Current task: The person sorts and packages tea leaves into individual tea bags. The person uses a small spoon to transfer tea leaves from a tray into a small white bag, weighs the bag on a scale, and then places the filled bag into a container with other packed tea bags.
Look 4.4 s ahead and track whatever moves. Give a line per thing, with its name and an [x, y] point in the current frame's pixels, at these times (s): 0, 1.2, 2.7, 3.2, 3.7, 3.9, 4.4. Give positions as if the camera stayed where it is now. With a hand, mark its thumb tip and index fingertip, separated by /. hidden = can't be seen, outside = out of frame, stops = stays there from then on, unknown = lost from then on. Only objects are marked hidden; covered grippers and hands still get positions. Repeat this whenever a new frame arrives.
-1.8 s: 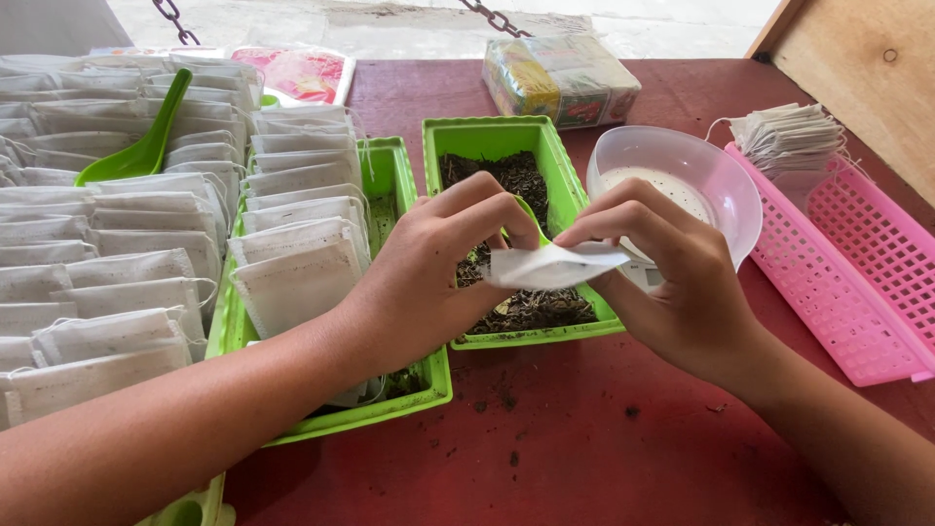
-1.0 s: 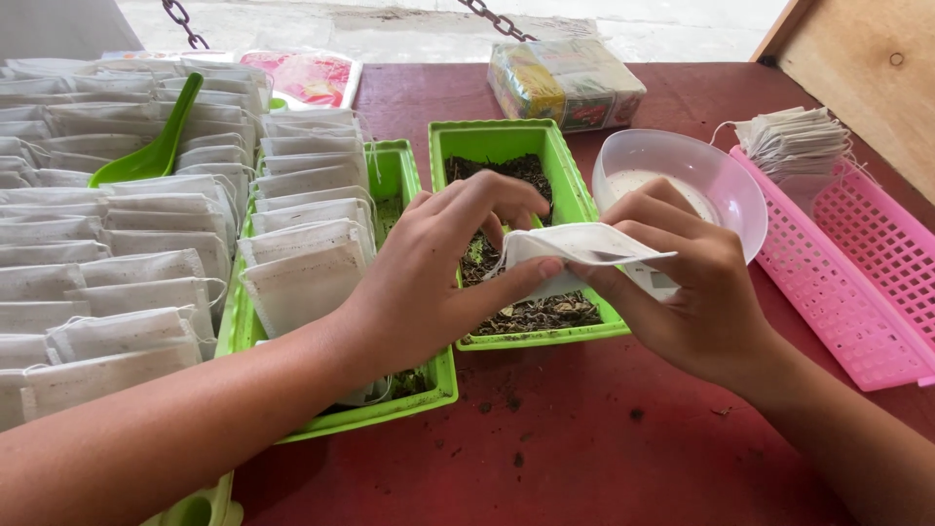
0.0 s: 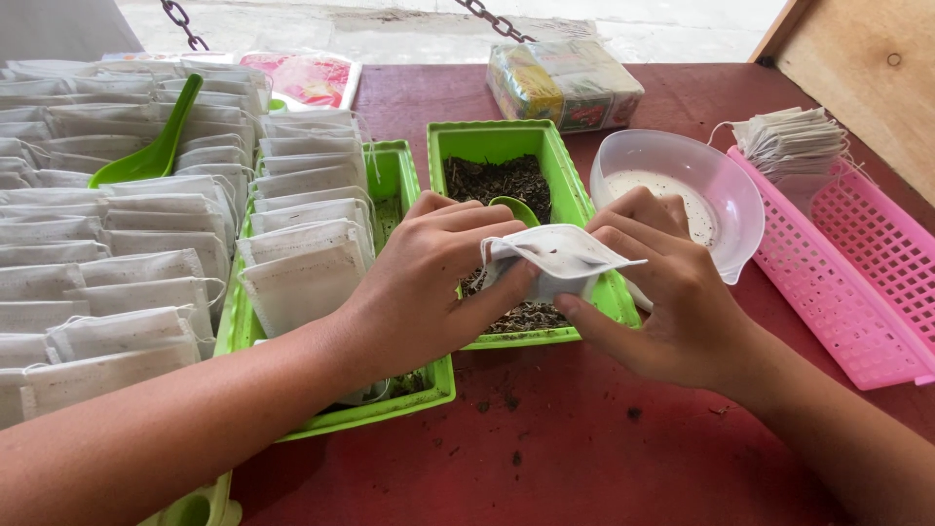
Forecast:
filled white tea bag: [555, 263] [565, 242] [571, 243] [573, 246] [571, 253] [578, 264] [579, 271]
left hand: [538, 260]/[514, 278] [550, 276]/[513, 255] [547, 272]/[524, 263] [548, 275]/[516, 273] [550, 279]/[523, 249] [552, 282]/[541, 258] [550, 278]/[550, 256]
right hand: [554, 292]/[574, 268] [590, 247]/[609, 236] [580, 263]/[580, 262] [586, 266]/[594, 277] [580, 262]/[590, 244] [568, 270]/[566, 248] [572, 267]/[567, 260]

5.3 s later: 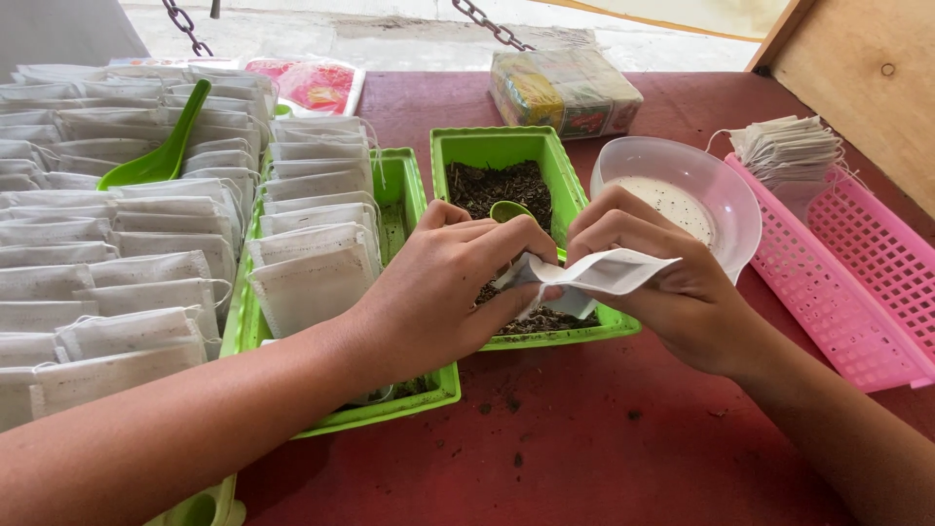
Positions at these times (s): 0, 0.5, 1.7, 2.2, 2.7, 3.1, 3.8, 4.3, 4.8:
filled white tea bag: [587, 278] [584, 275] [583, 209] [681, 164] [651, 196] stops
left hand: [550, 288]/[548, 263] [551, 282]/[539, 258] [599, 216]/[577, 226] [674, 160]/[680, 143] [646, 127]/[625, 85] [568, 117]/[529, 142] [565, 130]/[550, 122] [567, 134]/[553, 118] [576, 142]/[554, 134]
right hand: [581, 274]/[569, 277] [572, 274]/[572, 270] [641, 203]/[665, 232] [723, 160]/[766, 105] [710, 171]/[758, 101] [734, 133]/[755, 118] [736, 132]/[739, 141] [713, 147]/[719, 154] [695, 163]/[691, 165]

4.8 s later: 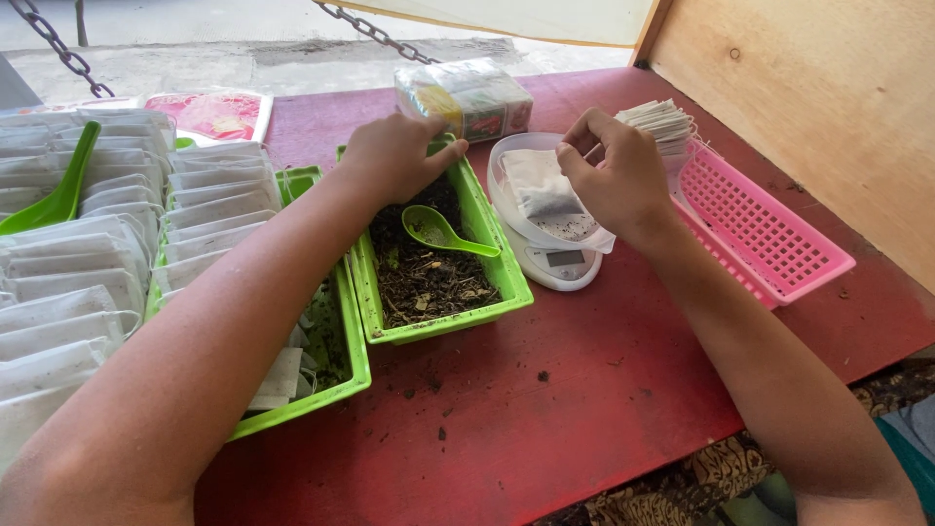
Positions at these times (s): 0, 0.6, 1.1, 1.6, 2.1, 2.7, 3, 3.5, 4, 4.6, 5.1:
filled white tea bag: [541, 183] [541, 183] [541, 183] [541, 183] [541, 183] [546, 170] [554, 121] [425, 198] [301, 185] [325, 155] [309, 253]
filled white tea bag: [278, 377] [278, 377] [278, 377] [278, 377] [278, 377] [278, 377] [278, 377] [278, 377] [216, 402] [214, 372] [237, 348]
left hand: [465, 143]/[449, 139] [463, 143]/[446, 142] [468, 142]/[449, 138] [475, 142]/[442, 148] [537, 133]/[519, 139] [529, 152]/[522, 140] [542, 129]/[513, 99] [403, 223]/[409, 219] [217, 410]/[265, 385] [220, 345]/[256, 292] [232, 416]/[280, 270]
right hand: [564, 150]/[563, 153] [566, 150]/[566, 154] [569, 150]/[568, 153] [566, 151]/[568, 155] [562, 131]/[577, 157] [564, 154]/[559, 147] [593, 114]/[587, 117] [462, 200]/[439, 179] [340, 183]/[351, 138] [344, 140]/[308, 104] [344, 236]/[339, 242]

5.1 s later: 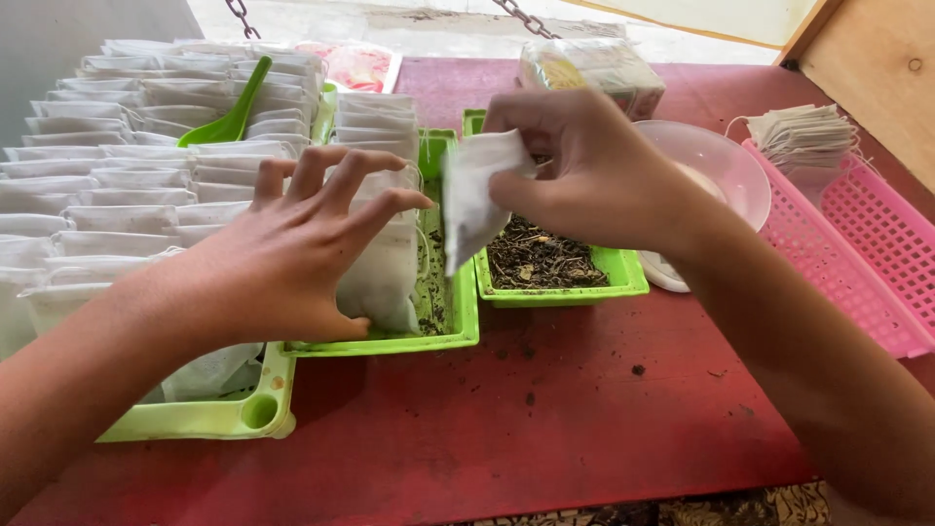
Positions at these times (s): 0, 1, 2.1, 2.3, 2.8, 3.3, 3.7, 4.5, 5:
filled white tea bag: [479, 193] [401, 210] [359, 294] [360, 291] [408, 306] stops
filled white tea bag: [381, 272] [373, 225] stops
empty white tea bag: hidden hidden hidden hidden hidden hidden [834, 186] [664, 140] [546, 162]
left hand: [359, 333]/[424, 210] [330, 209]/[364, 140] [352, 332]/[374, 287] [345, 295]/[364, 280] [401, 236]/[409, 204] [788, 204]/[796, 172] [836, 168]/[827, 154] [689, 123]/[648, 135] [548, 170]/[508, 173]
right hand: [503, 185]/[501, 189] [436, 216]/[442, 210] [406, 292]/[401, 277] [401, 298]/[410, 276] [819, 65]/[815, 88] [826, 190]/[825, 182] [865, 147]/[873, 150] [727, 111]/[744, 114] [582, 199]/[629, 171]

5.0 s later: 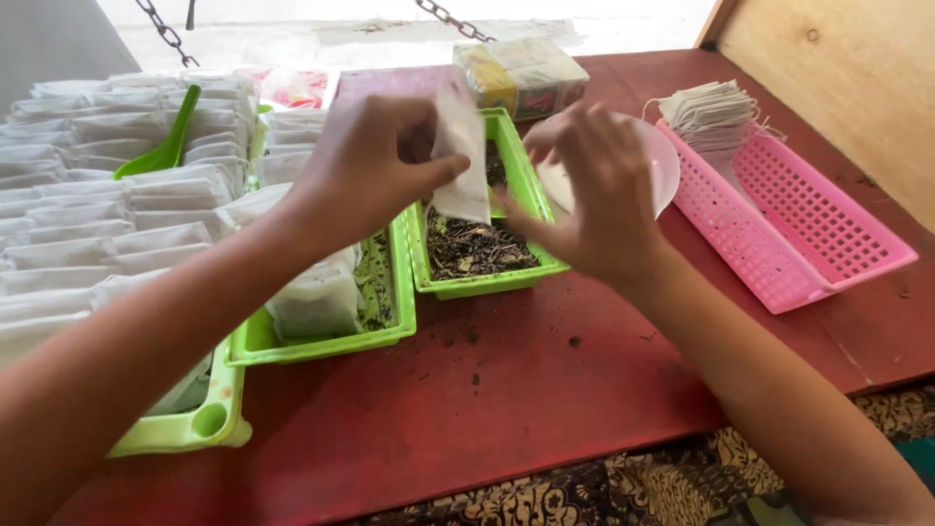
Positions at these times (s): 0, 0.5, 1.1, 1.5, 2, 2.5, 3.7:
empty white tea bag: [460, 158] [455, 190] [473, 206] [478, 202] [477, 194] [479, 210] [444, 169]
left hand: [464, 165]/[426, 172] [466, 166]/[443, 147] [497, 256]/[489, 140] [481, 253]/[472, 126] [437, 252]/[479, 145] [483, 252]/[492, 175] [456, 186]/[450, 152]
right hand: [494, 188]/[529, 158] [479, 212]/[484, 210] [500, 213]/[499, 206] [513, 201]/[518, 188] [510, 207]/[504, 196] [501, 220]/[500, 213] [511, 232]/[525, 216]

